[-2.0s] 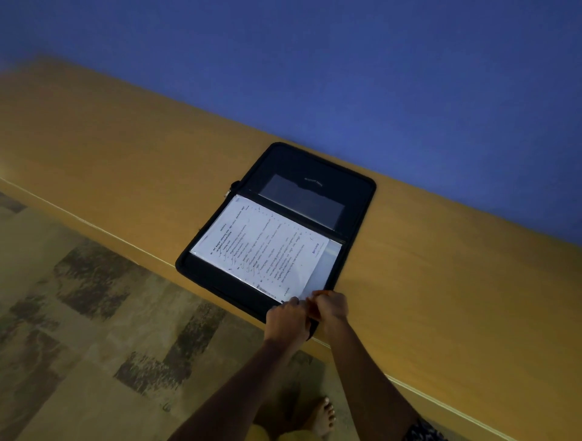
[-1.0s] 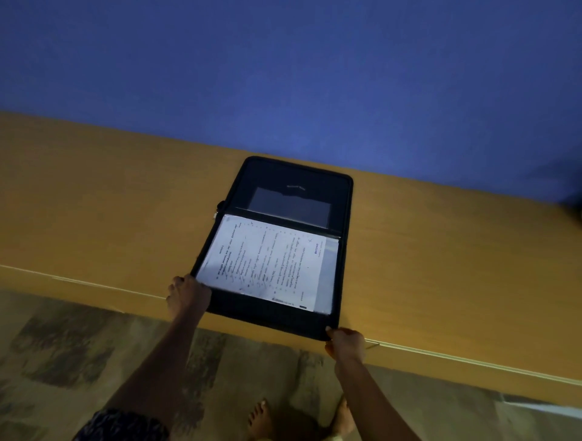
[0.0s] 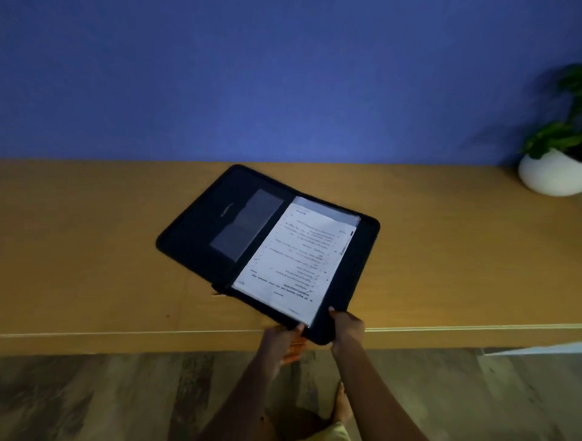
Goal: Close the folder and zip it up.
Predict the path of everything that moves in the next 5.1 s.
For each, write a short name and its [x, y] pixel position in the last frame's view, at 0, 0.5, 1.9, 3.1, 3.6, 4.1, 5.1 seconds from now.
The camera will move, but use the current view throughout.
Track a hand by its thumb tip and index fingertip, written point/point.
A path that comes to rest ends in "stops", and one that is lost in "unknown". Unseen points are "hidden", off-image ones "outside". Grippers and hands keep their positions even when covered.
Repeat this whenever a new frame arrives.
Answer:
black zippered portfolio folder: [271, 246] [277, 243] [333, 229] [335, 240] [336, 243] [339, 246] [332, 245]
left hand: [303, 327]/[302, 332] [237, 309]/[240, 316] [308, 298]/[308, 280] [285, 307]/[294, 301] [290, 308]/[298, 304] [290, 303]/[294, 297] [350, 273]/[377, 261]
right hand: [330, 312]/[329, 314] [373, 290]/[373, 291] [386, 250]/[375, 250] [299, 311]/[297, 307] [301, 312]/[299, 313] [333, 314]/[330, 320] [397, 307]/[393, 303]

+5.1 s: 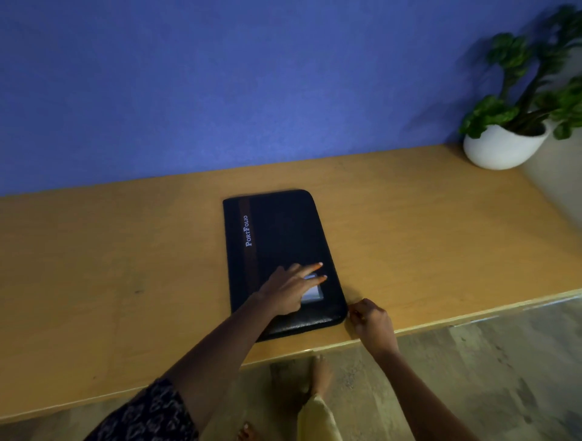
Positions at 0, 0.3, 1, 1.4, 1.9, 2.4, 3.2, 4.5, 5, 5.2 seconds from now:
black zippered portfolio folder: [280, 259] [282, 260] [271, 251] [273, 251] [279, 255] [280, 259] [277, 260] stops
left hand: [299, 291]/[327, 272] [318, 279]/[340, 268] [314, 251]/[330, 243] [314, 252]/[330, 245] [323, 263]/[340, 258] [325, 277]/[339, 267] [280, 199]/[268, 189] [231, 217]/[220, 210] [230, 224]/[216, 212] [226, 234]/[221, 229]
right hand: [354, 318]/[349, 313] [352, 318]/[348, 313] [345, 272]/[341, 269] [350, 293]/[349, 290] [343, 267]/[337, 263] [323, 218]/[320, 218] [314, 203]/[312, 202] [244, 187]/[245, 190] [235, 193]/[231, 192] [275, 207]/[276, 198]

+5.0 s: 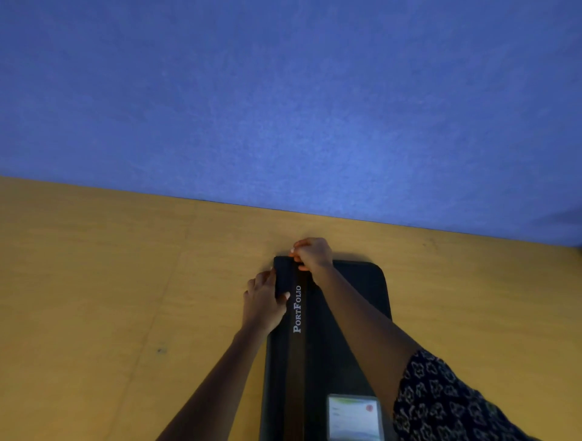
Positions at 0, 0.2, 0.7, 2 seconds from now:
black zippered portfolio folder: [332, 355] [330, 355] [330, 361] [220, 287]
left hand: [286, 292]/[273, 269] [278, 304]/[272, 293] [278, 360]/[273, 351] [166, 277]/[162, 275]
right hand: [300, 253]/[296, 251] [345, 285]/[348, 272] [377, 360]/[393, 355] [260, 287]/[275, 277]

